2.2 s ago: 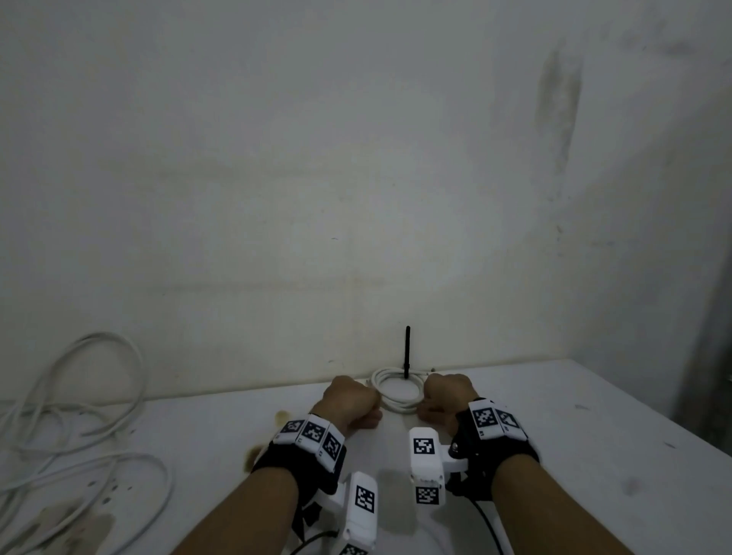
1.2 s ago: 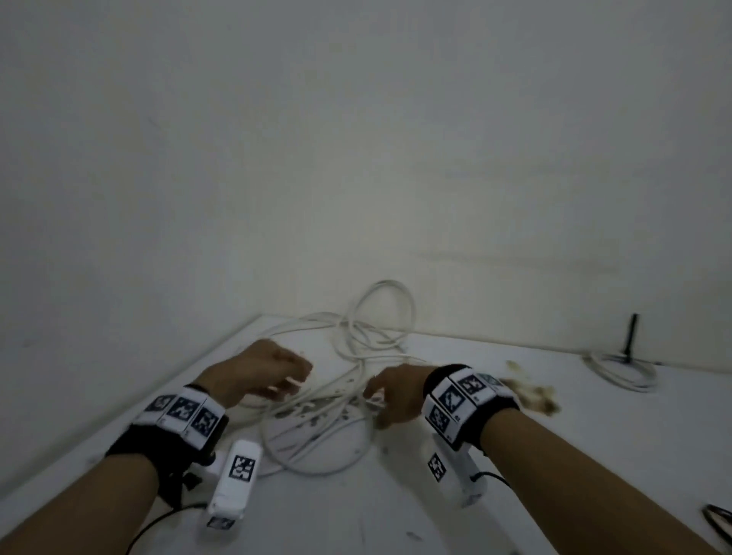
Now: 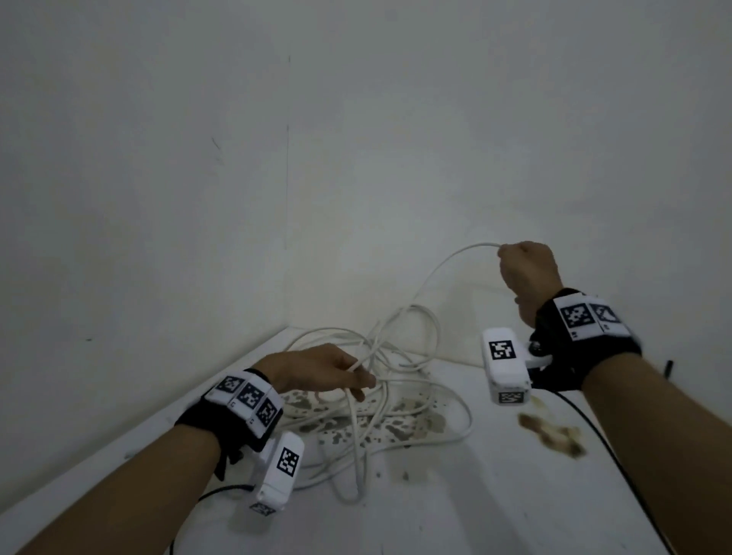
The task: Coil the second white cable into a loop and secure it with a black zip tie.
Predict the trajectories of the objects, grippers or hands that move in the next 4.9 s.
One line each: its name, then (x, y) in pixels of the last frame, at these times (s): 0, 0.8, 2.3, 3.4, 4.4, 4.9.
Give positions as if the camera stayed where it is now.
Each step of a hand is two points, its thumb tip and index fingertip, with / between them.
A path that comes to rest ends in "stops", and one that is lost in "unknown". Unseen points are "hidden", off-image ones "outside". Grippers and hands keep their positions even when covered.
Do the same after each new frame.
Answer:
white cable: (383, 338) (418, 295) (432, 166) (444, 318) (408, 252) (450, 370)
left hand: (372, 382)/(374, 388) (412, 338)/(406, 342) (381, 208)/(376, 225) (452, 298)/(449, 326) (358, 279)/(358, 281) (473, 321)/(488, 324)
right hand: (504, 248)/(495, 256) (542, 243)/(540, 262) (489, 284)/(536, 259) (499, 321)/(515, 254) (526, 303)/(528, 310) (499, 368)/(504, 368)

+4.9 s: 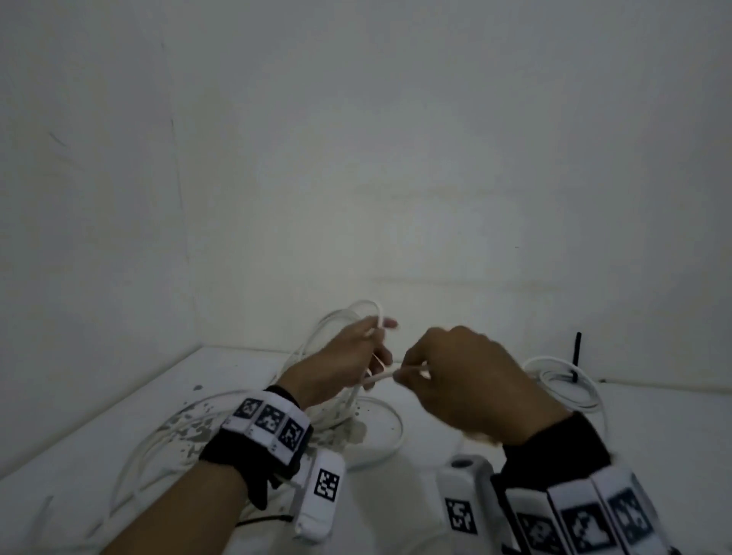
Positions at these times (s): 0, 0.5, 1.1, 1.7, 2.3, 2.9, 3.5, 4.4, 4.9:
white cable: (380, 371) (429, 320) (375, 313) (358, 311) (373, 318) (379, 330) (372, 321) (379, 327) (393, 334)
left hand: (375, 318)/(392, 320) (413, 318)/(385, 354) (330, 289)/(311, 325) (315, 285)/(303, 321) (339, 291)/(331, 331) (340, 298)/(337, 339) (333, 296)/(326, 332) (343, 302)/(343, 347) (359, 309)/(366, 358)
right hand: (391, 369)/(402, 367) (453, 292)/(478, 321) (431, 345)/(444, 381) (401, 339)/(402, 374) (385, 337)/(389, 335) (395, 362)/(393, 349) (417, 328)/(421, 326) (391, 362)/(407, 359) (396, 328)/(385, 357)

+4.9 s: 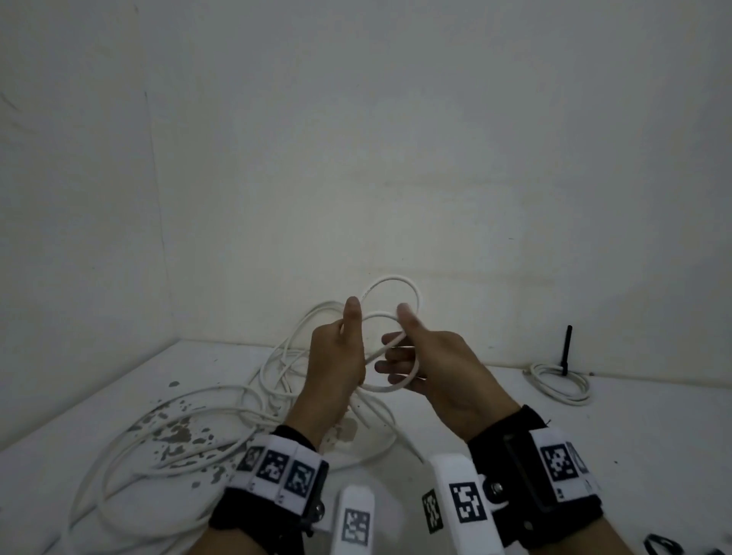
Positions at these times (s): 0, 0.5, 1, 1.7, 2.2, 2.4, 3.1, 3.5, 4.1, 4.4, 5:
white cable: (389, 324) (378, 329) (301, 333) (317, 329) (332, 329) (328, 327) (327, 337) (335, 327) (292, 324) (286, 319) (332, 338)
left hand: (353, 297)/(360, 349) (352, 302)/(347, 355) (253, 290)/(260, 332) (268, 284)/(270, 323) (297, 285)/(301, 320) (302, 294)/(308, 330) (276, 326)/(272, 346) (312, 297)/(299, 323) (236, 294)/(235, 308) (235, 278)/(243, 293) (320, 273)/(331, 299)
right hand: (393, 317)/(380, 348) (371, 374)/(384, 374) (538, 286)/(522, 291) (398, 312)/(418, 334) (352, 352)/(337, 367) (327, 344)/(313, 372) (508, 300)/(501, 285) (421, 370)/(404, 293) (447, 347)/(458, 360) (372, 409)/(393, 349) (318, 417)/(337, 441)

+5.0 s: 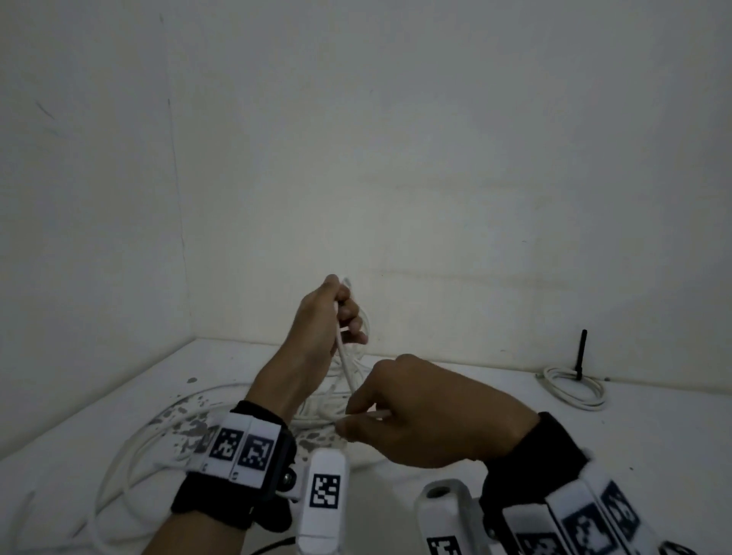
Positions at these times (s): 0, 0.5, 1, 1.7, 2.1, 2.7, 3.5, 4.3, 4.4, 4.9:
white cable: (347, 338) (403, 356) (341, 314) (326, 312) (320, 319) (383, 349) (342, 321) (382, 352) (388, 356) (391, 348)
left hand: (335, 275)/(346, 299) (393, 302)/(397, 338) (306, 265)/(290, 297) (279, 271)/(291, 297) (266, 273)/(285, 300) (376, 294)/(372, 339) (304, 270)/(286, 306) (371, 304)/(346, 340) (383, 310)/(356, 345) (372, 292)/(352, 330)
right hand: (334, 413)/(351, 437) (403, 300)/(434, 318) (433, 340)/(459, 389) (366, 416)/(350, 376) (358, 396)/(382, 410) (364, 338)/(390, 336) (467, 316)/(467, 357) (470, 258)/(476, 240) (459, 267)/(476, 248) (413, 307)/(431, 307)

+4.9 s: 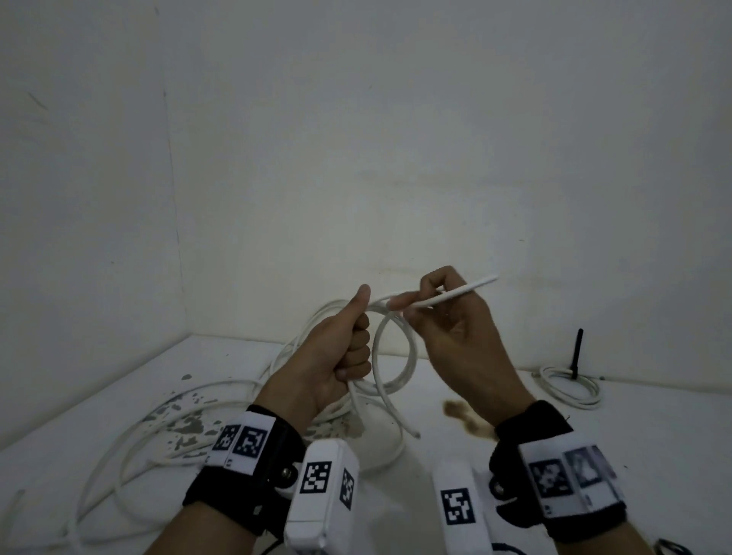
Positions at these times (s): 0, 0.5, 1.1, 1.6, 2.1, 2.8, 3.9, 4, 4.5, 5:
white cable: (389, 346) (405, 332) (302, 323) (320, 328) (324, 318) (361, 337) (411, 383) (406, 381) (395, 369) (409, 375)
left hand: (370, 289)/(349, 327) (366, 278)/(352, 318) (274, 279)/(257, 309) (288, 287)/(282, 315) (274, 282)/(282, 302) (347, 283)/(371, 313) (428, 324)/(399, 358) (426, 328)/(397, 356) (407, 300)/(380, 344) (393, 293)/(374, 343)
right hand: (412, 304)/(429, 304) (417, 322)/(436, 317) (484, 307)/(503, 339) (452, 316)/(446, 311) (433, 284)/(436, 321) (372, 304)/(368, 323) (434, 291)/(446, 316) (441, 286)/(451, 312) (440, 292)/(446, 318) (427, 305)/(419, 325)

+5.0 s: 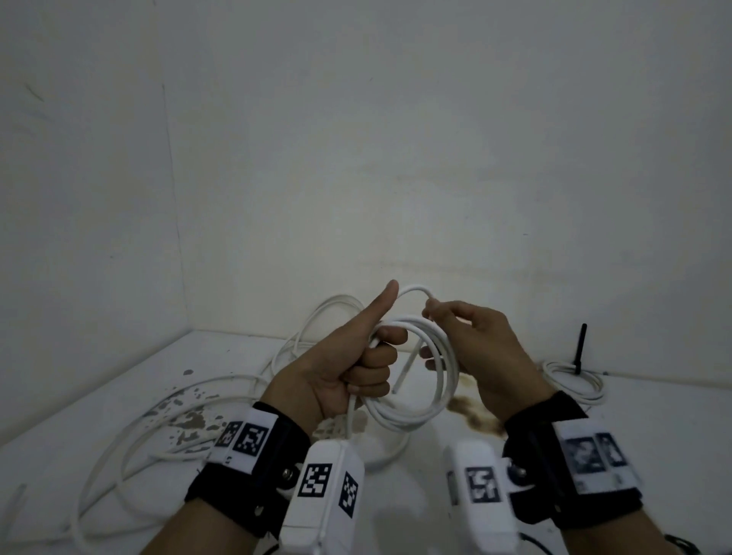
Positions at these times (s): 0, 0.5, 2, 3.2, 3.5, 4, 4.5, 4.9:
white cable: (412, 370) (392, 353) (394, 368) (419, 348) (424, 348) (426, 397) (500, 421) (577, 413)
left hand: (396, 286)/(377, 338) (372, 274)/(359, 330) (399, 288)/(381, 332) (393, 290)/(378, 334) (401, 287)/(392, 335) (423, 310)/(415, 367) (497, 348)/(480, 388) (540, 352)/(539, 388)
right hand: (431, 299)/(422, 319) (408, 367)/(418, 347) (399, 317)/(390, 345) (436, 305)/(436, 338) (442, 302)/(439, 336) (421, 326)/(434, 360) (573, 374)/(580, 413) (709, 480)/outside

